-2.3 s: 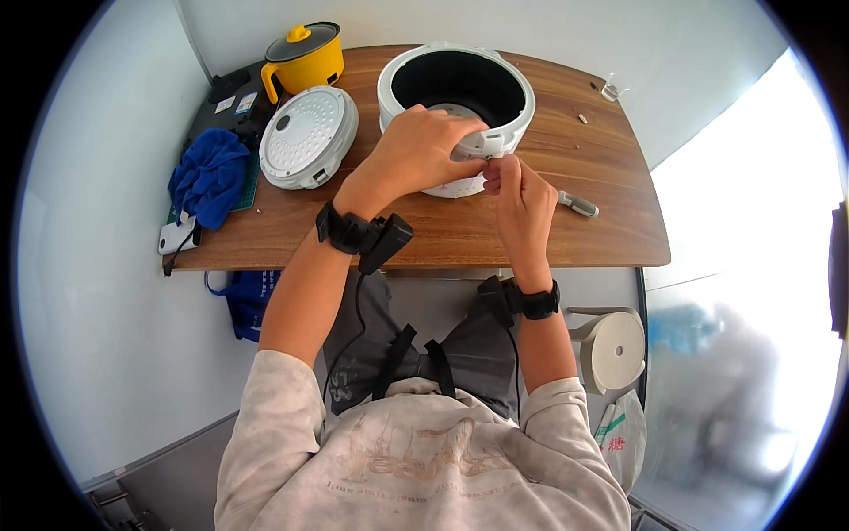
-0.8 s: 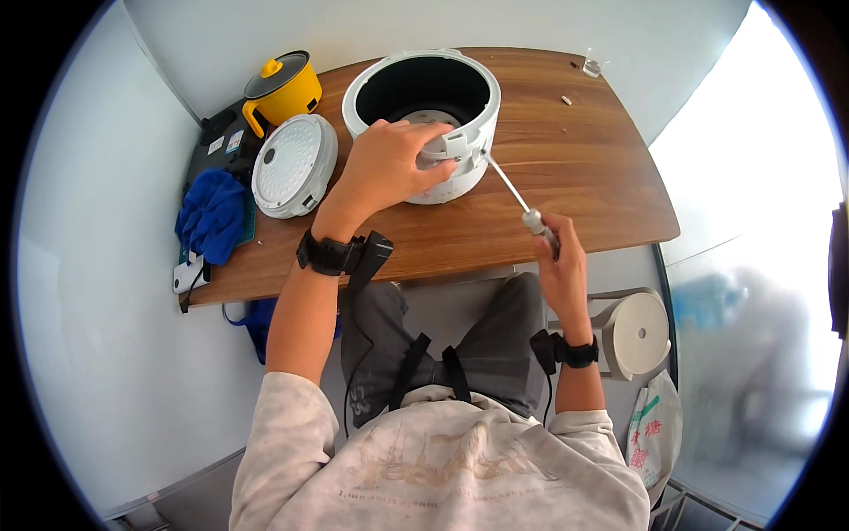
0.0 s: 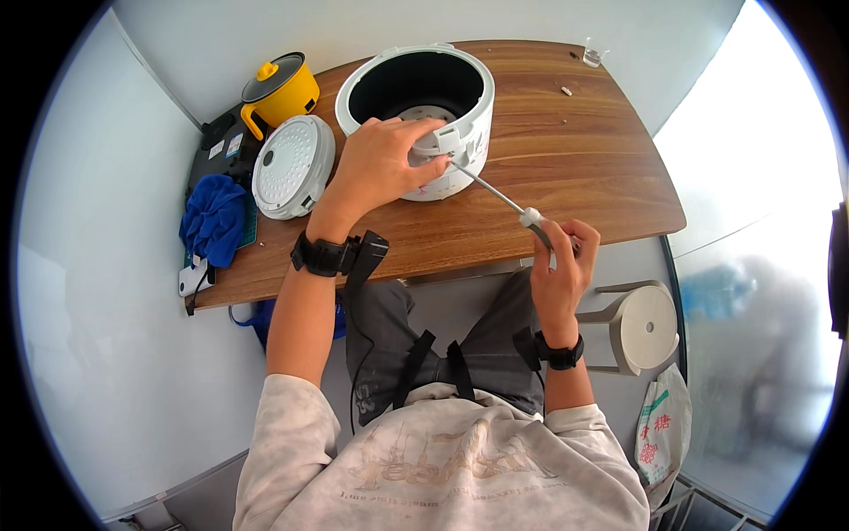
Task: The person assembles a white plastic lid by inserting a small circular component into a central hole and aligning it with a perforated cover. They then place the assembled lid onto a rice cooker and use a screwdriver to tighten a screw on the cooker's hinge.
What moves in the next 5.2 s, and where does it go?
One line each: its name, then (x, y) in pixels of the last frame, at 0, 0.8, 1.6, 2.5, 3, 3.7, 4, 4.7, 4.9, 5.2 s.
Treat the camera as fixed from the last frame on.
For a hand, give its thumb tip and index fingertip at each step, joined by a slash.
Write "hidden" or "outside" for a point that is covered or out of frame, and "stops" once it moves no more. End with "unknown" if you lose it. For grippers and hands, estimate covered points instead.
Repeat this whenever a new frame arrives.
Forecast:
screwdriver with gray and white handle: (529, 216) (528, 222) (469, 251) (522, 219) (522, 204) (469, 248) (491, 258) (519, 232) stops
right hand: (540, 236)/(543, 222) (543, 250)/(540, 227) (477, 268)/(480, 260) (530, 229)/(525, 204) (537, 218)/(529, 193) (483, 236)/(450, 241) (503, 236)/(470, 240) (510, 235)/(515, 216) stops

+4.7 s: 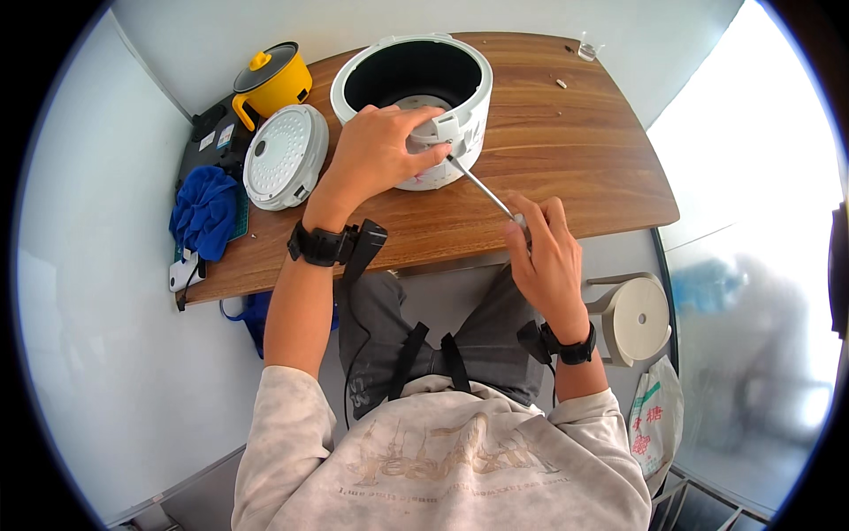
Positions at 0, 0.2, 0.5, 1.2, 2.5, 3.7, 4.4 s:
screwdriver with gray and white handle: (519, 220) (518, 216) (515, 218) (520, 205) (474, 238) (510, 219) (515, 216)
right hand: (507, 224)/(513, 205) (506, 220)/(516, 208) (504, 222)/(513, 204) (514, 215)/(519, 191) (489, 214)/(462, 227) (505, 224)/(507, 200) (508, 222)/(513, 206)

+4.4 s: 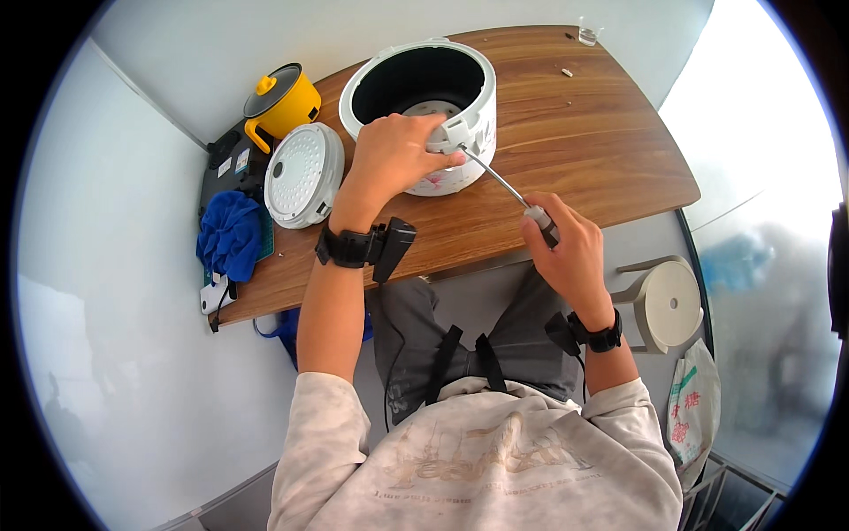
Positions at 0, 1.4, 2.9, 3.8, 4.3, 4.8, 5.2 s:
screwdriver with gray and white handle: (535, 212) (478, 240) (522, 193) (526, 185) (496, 230) (525, 231) (532, 221)
right hand: (529, 219)/(532, 203) (500, 226)/(466, 226) (529, 215)/(525, 184) (542, 209)/(534, 176) (498, 223)/(478, 219) (521, 232)/(516, 218) (527, 236)/(529, 198)

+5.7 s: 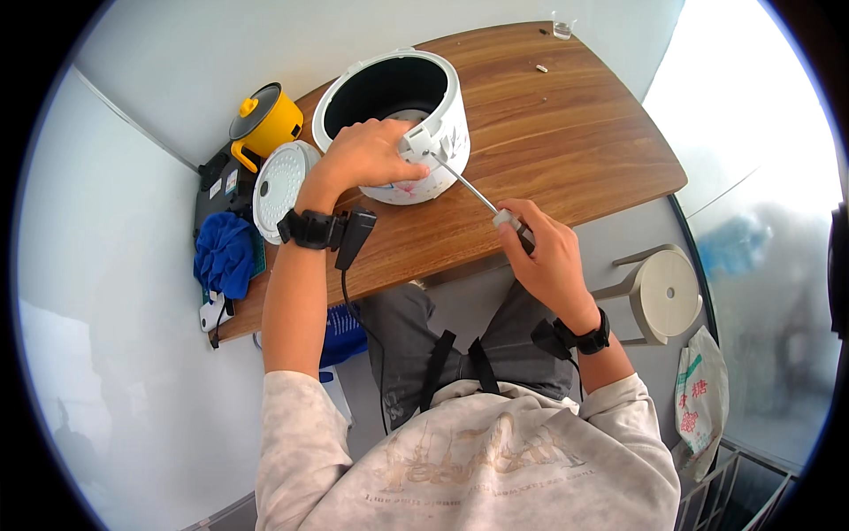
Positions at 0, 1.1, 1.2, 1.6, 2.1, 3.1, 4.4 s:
screwdriver with gray and white handle: (503, 218) (504, 207) (503, 208) (479, 207) (457, 240) (502, 206) (503, 205)
right hand: (500, 228)/(504, 208) (517, 222)/(504, 202) (515, 222)/(503, 202) (489, 237)/(483, 209) (461, 232)/(442, 225) (499, 214)/(495, 189) (500, 211)/(495, 187)

